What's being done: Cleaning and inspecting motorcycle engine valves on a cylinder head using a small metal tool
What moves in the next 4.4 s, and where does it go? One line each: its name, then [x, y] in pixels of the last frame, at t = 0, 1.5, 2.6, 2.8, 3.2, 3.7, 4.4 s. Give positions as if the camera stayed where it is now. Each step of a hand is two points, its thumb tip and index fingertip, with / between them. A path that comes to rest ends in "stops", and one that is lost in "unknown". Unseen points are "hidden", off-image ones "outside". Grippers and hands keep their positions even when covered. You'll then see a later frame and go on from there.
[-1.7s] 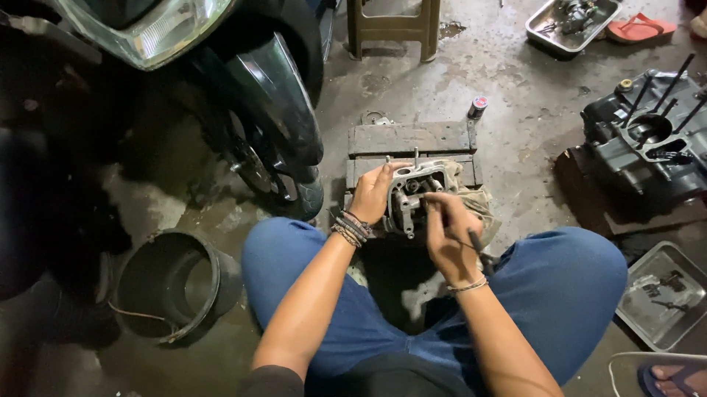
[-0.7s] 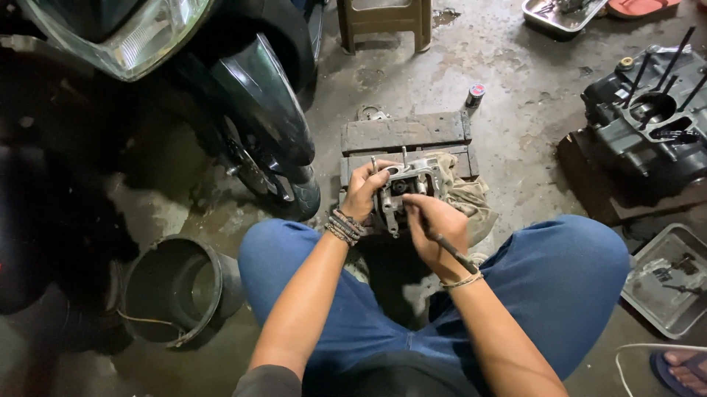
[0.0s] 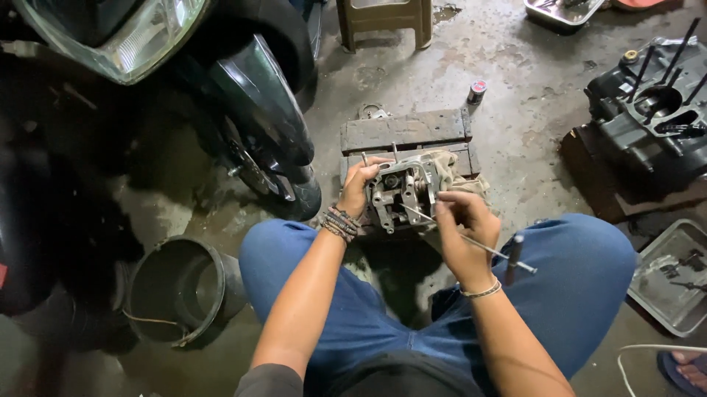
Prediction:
thin metal T-handle tool: [475, 243] [487, 247] [433, 272] [432, 269] [433, 265] [437, 268] [463, 256]
right hand: [441, 202]/[442, 194] [468, 201]/[470, 194] [403, 237]/[395, 228] [403, 236]/[396, 229] [401, 231]/[399, 228] [406, 242]/[398, 232] [426, 232]/[419, 225]

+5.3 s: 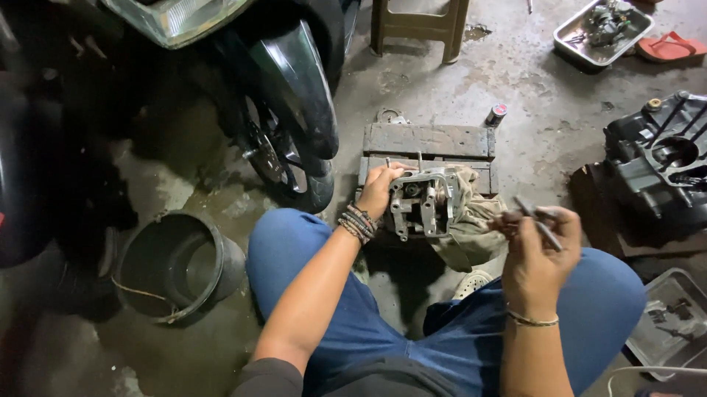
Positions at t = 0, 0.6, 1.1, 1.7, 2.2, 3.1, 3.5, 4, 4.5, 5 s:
thin metal T-handle tool: [532, 222] [492, 218] [493, 220] [486, 226] [490, 219] [484, 217] stops
left hand: [397, 172]/[414, 172] [402, 176]/[416, 171] [399, 175]/[413, 172] [400, 173]/[413, 169] [399, 172]/[413, 168] [397, 167]/[408, 165] [391, 164]/[401, 163] stops
right hand: [524, 220]/[541, 210] [492, 211]/[514, 210] [481, 215]/[511, 213] [473, 213]/[498, 218] [474, 210]/[500, 215] [474, 208]/[499, 212] [469, 207]/[493, 210] stops

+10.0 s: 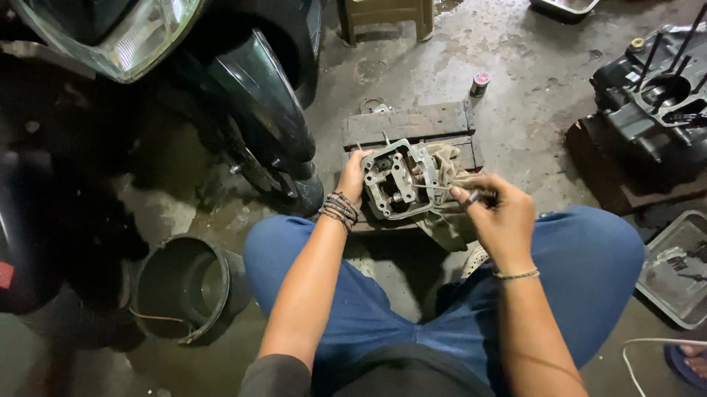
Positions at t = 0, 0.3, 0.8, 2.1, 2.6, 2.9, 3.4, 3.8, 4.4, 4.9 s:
silver cylinder head: [397, 180] [398, 180] [398, 182] [398, 186] [402, 190] [405, 191] stops
thin metal T-handle tool: [455, 191] [451, 189] [453, 188] [448, 193] [450, 198] [451, 203] [450, 210] [448, 205] [452, 210] [454, 202]
left hand: [368, 151]/[378, 153] [367, 151]/[374, 154] [366, 151]/[376, 151] [368, 152]/[381, 152] [375, 161]/[389, 156] [376, 161]/[392, 158] stops
right hand: [452, 195]/[465, 191] [461, 197]/[457, 178] [457, 189]/[454, 187] [454, 198]/[456, 195] [463, 208]/[453, 201] [469, 215]/[447, 202] [469, 226]/[448, 214] [467, 222]/[447, 205] [468, 221]/[448, 212] [482, 216]/[456, 198]

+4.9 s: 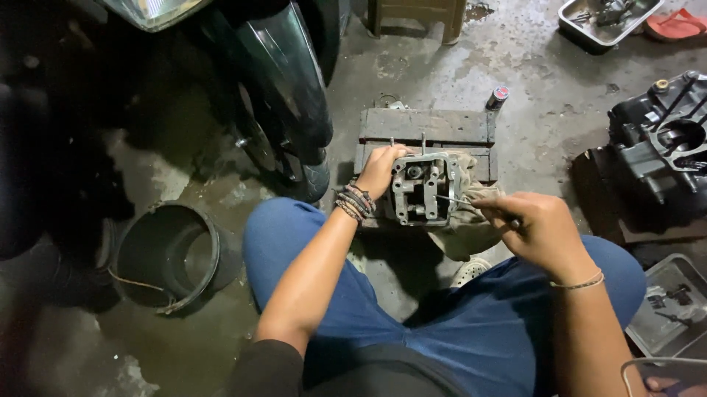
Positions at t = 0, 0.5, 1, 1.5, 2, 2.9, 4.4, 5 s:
thin metal T-handle tool: [476, 206] [478, 210] [475, 207] [477, 203] [474, 208] [470, 199] [474, 221] [465, 207]
left hand: [400, 156]/[411, 151] [400, 152]/[412, 151] [398, 154]/[410, 152] [398, 154]/[412, 151] [399, 149]/[410, 153] [393, 148]/[406, 152] [403, 163]/[421, 164] [396, 154]/[410, 151]
right hand: [502, 225]/[479, 203] [499, 226]/[475, 206] [499, 222]/[478, 203] [501, 220]/[480, 202] [482, 218]/[472, 206] [483, 210]/[467, 200] [492, 233]/[466, 218] [476, 221]/[466, 206]

